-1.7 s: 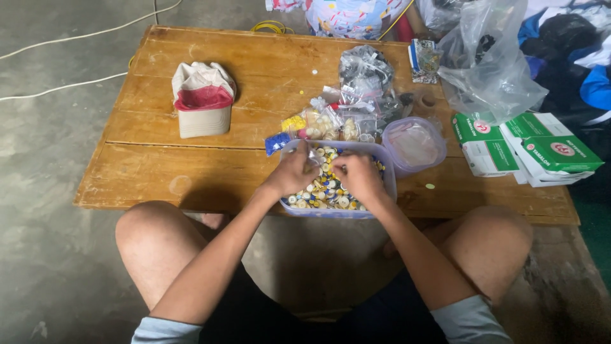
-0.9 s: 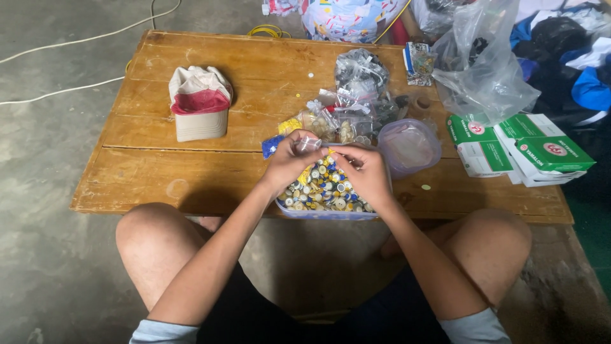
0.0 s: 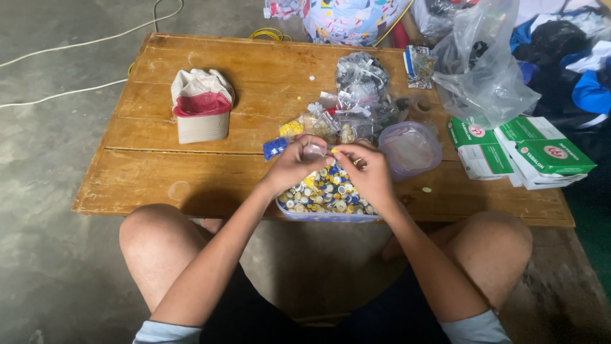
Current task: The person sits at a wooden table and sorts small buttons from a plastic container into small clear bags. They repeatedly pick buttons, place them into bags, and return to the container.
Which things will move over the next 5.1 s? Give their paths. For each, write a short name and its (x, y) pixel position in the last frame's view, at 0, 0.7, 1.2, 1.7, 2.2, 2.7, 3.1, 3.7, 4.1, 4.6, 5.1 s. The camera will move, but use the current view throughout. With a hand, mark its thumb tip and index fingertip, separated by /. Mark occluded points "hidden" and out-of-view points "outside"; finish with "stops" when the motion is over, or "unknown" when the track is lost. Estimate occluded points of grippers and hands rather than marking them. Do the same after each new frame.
small clear plastic bag: (313, 152) (309, 148) (299, 141) (309, 142) (308, 143) (310, 152) (312, 154) (312, 153) (315, 155) (316, 158) (318, 159)
left hand: (331, 162)/(328, 146) (320, 151)/(322, 139) (310, 147)/(299, 129) (326, 142)/(324, 147) (323, 144)/(314, 146) (326, 162)/(325, 158) (325, 163)/(328, 155) (329, 162)/(327, 158) (329, 161)/(329, 155) (331, 163)/(329, 159) (322, 157)/(327, 162)
right hand: (339, 154)/(334, 147) (346, 161)/(339, 158) (338, 182)/(339, 189) (351, 182)/(352, 181) (343, 177)/(338, 175) (331, 169)/(330, 157) (333, 168)/(331, 156) (331, 168)/(332, 156) (346, 176)/(338, 176) (349, 181)/(346, 187) (339, 165)/(334, 161)

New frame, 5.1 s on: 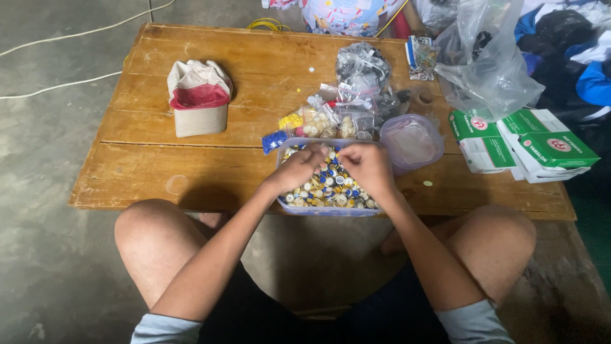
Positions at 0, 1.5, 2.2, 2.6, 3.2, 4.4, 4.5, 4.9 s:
left hand: (322, 150)/(327, 155) (332, 151)/(331, 152) (336, 158)/(330, 156) (333, 153)/(333, 148) (327, 149)/(332, 140) (321, 162)/(319, 146) (318, 168)/(316, 155) (324, 161)/(324, 157)
right hand: (340, 158)/(334, 154) (350, 170)/(347, 163) (350, 171)/(350, 167) (339, 159)/(337, 154) (339, 153)/(337, 143) (352, 179)/(352, 174) (348, 181)/(351, 178) (345, 170)/(335, 162)

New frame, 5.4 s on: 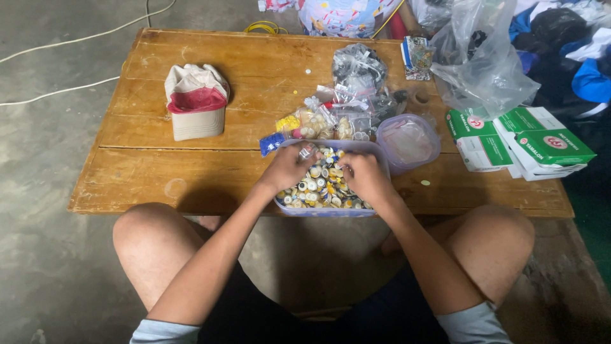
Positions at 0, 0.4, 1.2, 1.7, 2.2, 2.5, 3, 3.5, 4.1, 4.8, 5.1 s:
small clear plastic bag: (306, 153) (316, 165) (311, 175) (314, 173) (308, 153) (305, 151) (304, 148) (308, 151) (317, 159) (305, 145) (300, 144)
small yellow button: hidden hidden hidden hidden (327, 158) (325, 155) (327, 151) (327, 154) (337, 146) hidden hidden
left hand: (321, 157)/(320, 156) (324, 171)/(325, 170) (313, 183)/(315, 177) (319, 181)/(322, 175) (322, 161)/(323, 153) (323, 160)/(326, 153) (326, 155)/(326, 145) (326, 159)/(327, 137) (334, 172)/(330, 165) (324, 157)/(316, 154) (319, 155)/(303, 144)
right hand: (344, 169)/(337, 167) (339, 182)/(338, 183) (337, 183)/(328, 185) (328, 183)/(327, 184) (334, 161)/(330, 157) (337, 159)/(329, 152) (334, 155)/(330, 142) (332, 158)/(331, 149) (340, 150)/(338, 144) (337, 154)/(331, 149) (330, 178)/(333, 164)

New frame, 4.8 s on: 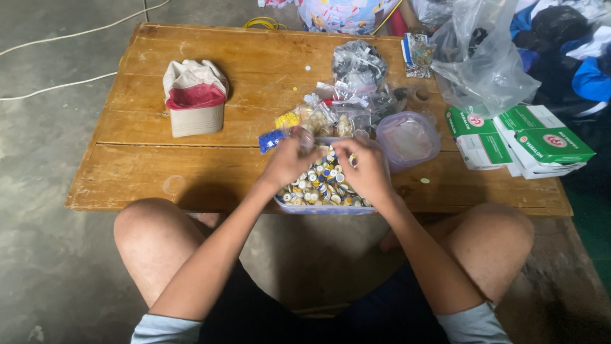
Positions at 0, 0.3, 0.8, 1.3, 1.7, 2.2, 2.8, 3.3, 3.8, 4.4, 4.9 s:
small clear plastic bag: (305, 141) (300, 141) (308, 152) (304, 144) (312, 154) (314, 156) (311, 156) (310, 153) (310, 164) stops
left hand: (323, 154)/(316, 151) (319, 151)/(303, 141) (321, 168)/(311, 152) (315, 160)/(309, 146) (318, 172)/(316, 156) (319, 176)/(317, 161) (321, 172)/(319, 162) (324, 155)/(318, 155) (321, 170)/(317, 168) (320, 178)/(323, 175) (319, 177)/(319, 172)
right hand: (337, 151)/(330, 146) (330, 175)/(332, 161) (318, 175)/(317, 169) (334, 168)/(331, 164) (329, 177)/(330, 172) (325, 177)/(323, 172) (326, 171)/(322, 167) (333, 179)/(332, 176) (327, 179)/(326, 177) (331, 175)/(332, 177) (328, 177)/(326, 176)

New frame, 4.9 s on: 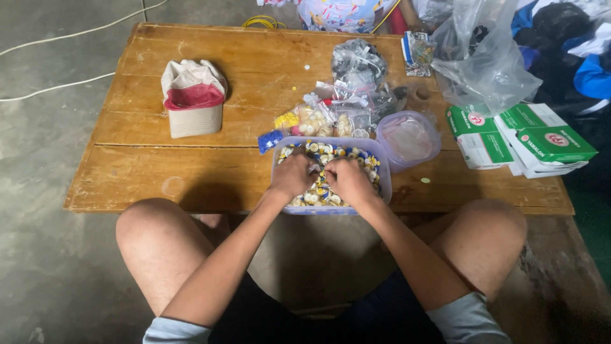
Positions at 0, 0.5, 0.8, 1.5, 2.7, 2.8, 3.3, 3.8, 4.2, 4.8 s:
small clear plastic bag: (313, 167) (313, 168) (313, 168) (312, 166) (299, 154) (299, 154) (300, 155) (298, 153) (304, 158) (311, 165)
small yellow button: hidden hidden hidden (324, 169) (324, 152) (323, 152) (325, 151) (323, 153) (324, 149) (314, 161)
left hand: (319, 177)/(318, 173) (319, 174)/(321, 173) (319, 173)/(321, 172) (321, 174)/(322, 172) (323, 161)/(322, 154) (323, 161)/(323, 153) (322, 155)/(325, 147) (322, 156)/(322, 149) (325, 163)/(320, 162) (335, 176)/(325, 166)
right hand: (328, 177)/(326, 176) (322, 177)/(318, 173) (325, 177)/(322, 174) (326, 172)/(322, 169) (330, 158)/(326, 149) (328, 160)/(326, 151) (328, 156)/(326, 148) (329, 155)/(325, 148) (327, 150)/(323, 142) (322, 161)/(312, 157)

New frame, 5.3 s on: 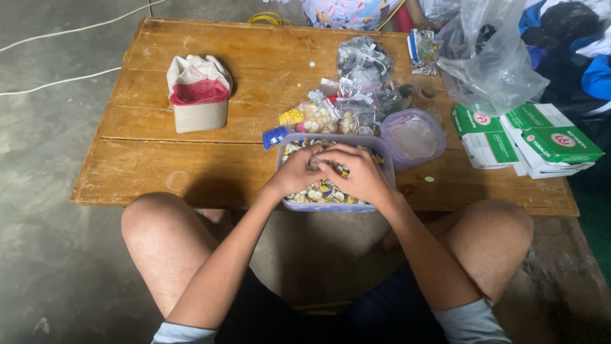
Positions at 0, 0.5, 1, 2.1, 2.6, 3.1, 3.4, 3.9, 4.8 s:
small clear plastic bag: (313, 162) (311, 156) (305, 146) (291, 164) (291, 199) (308, 121) (313, 112) (315, 123) (307, 123)
left hand: (339, 174)/(330, 167) (330, 156)/(325, 161) (319, 146)/(308, 142) (287, 139)/(300, 153) (279, 179)/(302, 180) (307, 105)/(317, 118) (324, 106)/(324, 109) (323, 129)/(324, 117) (326, 108)/(328, 125)
right hand: (323, 163)/(314, 158) (341, 167)/(337, 167) (337, 174)/(336, 173) (356, 176)/(343, 175) (318, 152)/(305, 149) (310, 151)/(313, 149) (320, 146)/(321, 146) (328, 149)/(324, 143) (301, 166)/(300, 164)

